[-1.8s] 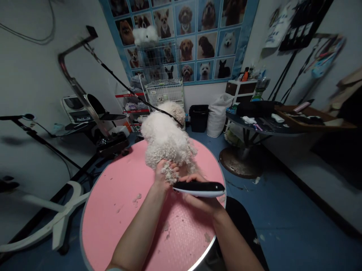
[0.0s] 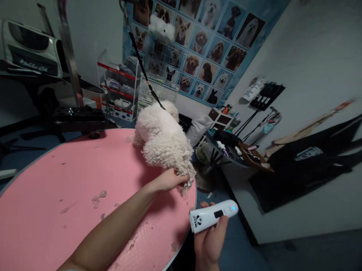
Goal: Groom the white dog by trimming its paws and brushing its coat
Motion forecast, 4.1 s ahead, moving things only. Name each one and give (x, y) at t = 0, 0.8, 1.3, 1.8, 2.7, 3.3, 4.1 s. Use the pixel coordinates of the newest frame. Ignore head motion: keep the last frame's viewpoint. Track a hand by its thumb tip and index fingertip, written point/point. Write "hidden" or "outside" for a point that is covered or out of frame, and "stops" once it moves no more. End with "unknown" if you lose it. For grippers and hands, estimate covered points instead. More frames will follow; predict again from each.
white and black electric pet clipper: (214, 215) (206, 227) (199, 228) (194, 229) (197, 226) (204, 227) (185, 230)
left hand: (193, 178)/(188, 180) (192, 174)/(187, 178) (192, 173)/(188, 171) (193, 174)/(190, 173) (195, 175)/(191, 177) stops
right hand: (222, 215)/(209, 202) (193, 217)/(202, 214) unknown

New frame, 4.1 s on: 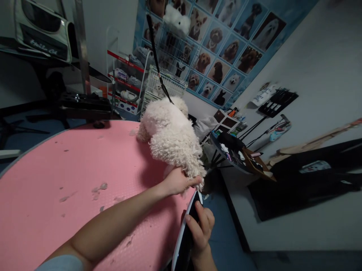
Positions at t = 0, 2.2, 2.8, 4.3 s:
white and black electric pet clipper: (187, 235) (212, 233) (195, 232) (206, 229)
right hand: (189, 218)/(184, 216) (201, 216)/(213, 209) (185, 210)/(205, 213) (192, 206)/(209, 206)

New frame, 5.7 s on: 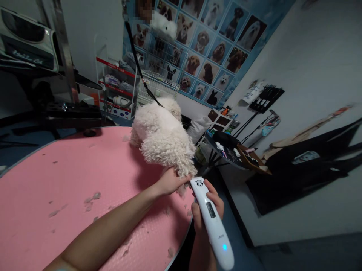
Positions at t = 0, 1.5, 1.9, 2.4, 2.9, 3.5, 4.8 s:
white and black electric pet clipper: (212, 221) (188, 190) (168, 205) (201, 208) (197, 199) (188, 202) (192, 195)
left hand: (193, 176)/(190, 172) (184, 178)/(184, 180) (164, 157)/(164, 168) (160, 158)/(159, 163) (160, 157)/(158, 163) (161, 155)/(157, 162) (159, 154)/(154, 163)
right hand: (194, 204)/(207, 196) (190, 187)/(182, 182) (161, 201)/(163, 198) (191, 206)/(196, 196) (185, 202)/(190, 190) (191, 208)/(185, 191) (190, 193)/(184, 187)

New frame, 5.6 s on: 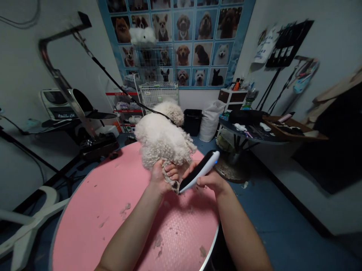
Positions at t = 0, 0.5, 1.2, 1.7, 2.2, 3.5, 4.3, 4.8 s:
white and black electric pet clipper: (199, 172) (206, 189) (193, 209) (202, 216) (212, 186) (206, 193) (211, 194) (203, 207)
right hand: (196, 182)/(190, 172) (190, 197)/(190, 184) (179, 209)/(186, 196) (185, 212)/(196, 198) (201, 187)/(205, 179) (193, 194)/(198, 183) (205, 203)/(201, 187) (188, 209)/(191, 196)

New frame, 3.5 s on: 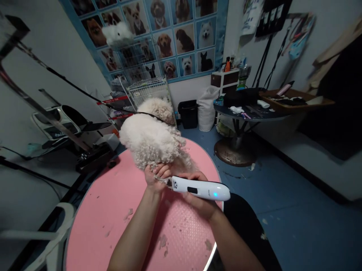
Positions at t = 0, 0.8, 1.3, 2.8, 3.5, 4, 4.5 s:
white and black electric pet clipper: (200, 189) (206, 189) (198, 205) (186, 224) (191, 217) (198, 202) (209, 207)
white curly-haired dog: (152, 137) (152, 138) (150, 137) (136, 143) (132, 144) (136, 141) (138, 142)
left hand: (155, 162)/(152, 171) (153, 160)/(151, 169) (154, 156)/(156, 166) (171, 164)/(174, 160) (169, 163)/(169, 163) (171, 162)/(171, 156) unknown
right hand: (185, 192)/(190, 180) (199, 200)/(195, 183) (182, 209)/(184, 195) (192, 206)/(175, 209) (195, 200)/(182, 202) (184, 193)/(180, 181) (189, 201)/(203, 186)

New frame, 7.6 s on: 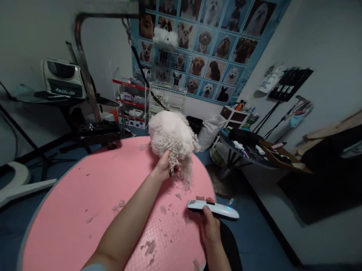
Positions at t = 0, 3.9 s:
white and black electric pet clipper: (213, 209) (304, 186)
right hand: (207, 204)/(209, 198) (297, 176)/(278, 168)

